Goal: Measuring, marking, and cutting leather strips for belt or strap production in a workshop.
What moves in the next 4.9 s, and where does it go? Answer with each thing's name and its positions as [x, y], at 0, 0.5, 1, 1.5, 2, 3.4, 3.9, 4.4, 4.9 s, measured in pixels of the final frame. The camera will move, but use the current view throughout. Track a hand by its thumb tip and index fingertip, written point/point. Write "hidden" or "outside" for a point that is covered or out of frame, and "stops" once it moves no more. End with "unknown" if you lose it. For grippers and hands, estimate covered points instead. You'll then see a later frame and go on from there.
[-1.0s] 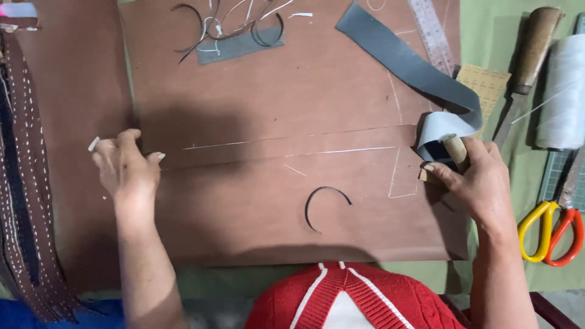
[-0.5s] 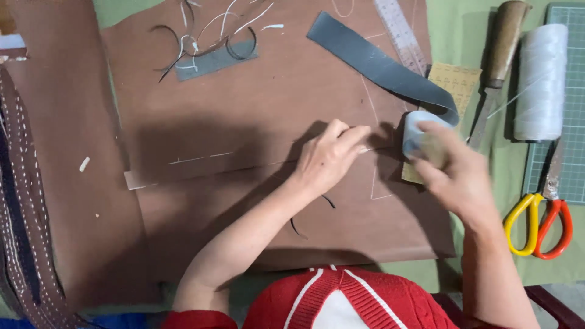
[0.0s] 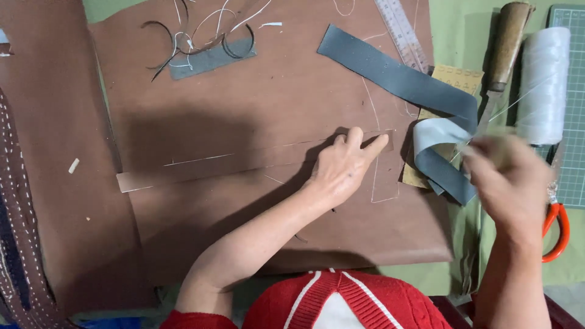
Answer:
wooden-handled awl: [494, 148] [463, 131] [457, 126] [454, 125] [434, 133] [435, 98] [407, 107] stops
wide grey leather strip: [428, 92] [428, 92] [428, 92] [428, 92] [428, 92] [428, 92] [428, 92] [444, 100] [441, 100]
thin curled leather offcut: [291, 221] [291, 221] [291, 221] [291, 221] [291, 221] [291, 221] [291, 221] [309, 205] [289, 202]
left hand: [349, 159]/[380, 137] [352, 157]/[381, 134] [351, 158]/[382, 135] [351, 157]/[382, 135] [355, 161]/[383, 134] [366, 162]/[375, 152] [327, 202]/[331, 192] [297, 218]/[299, 209] [296, 221]/[298, 212]
right hand: [465, 149]/[474, 151] [462, 112]/[459, 119] [457, 107]/[450, 116] [453, 107]/[449, 116] [405, 124]/[414, 125] [422, 113]/[443, 106] [438, 159]/[440, 155] [475, 165]/[478, 164] [479, 150]/[479, 149]

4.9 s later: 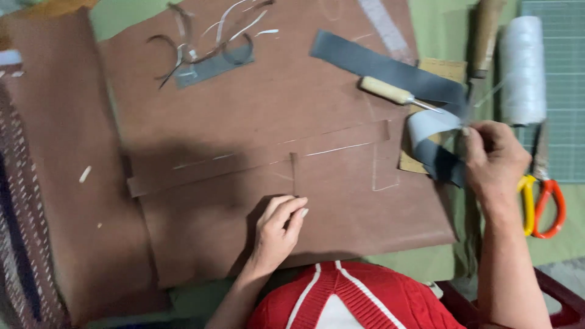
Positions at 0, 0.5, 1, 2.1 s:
wooden-handled awl: [399, 96] [399, 96] [399, 96] [451, 101]
thin curled leather offcut: [295, 183] [309, 198] hidden hidden
left hand: [301, 209]/[303, 200] [295, 221]/[303, 221] [330, 198]/[330, 191] [356, 151]/[383, 126]
right hand: [470, 131]/[470, 130] [390, 165]/[388, 146] [421, 143]/[421, 136] [437, 97]/[443, 100]

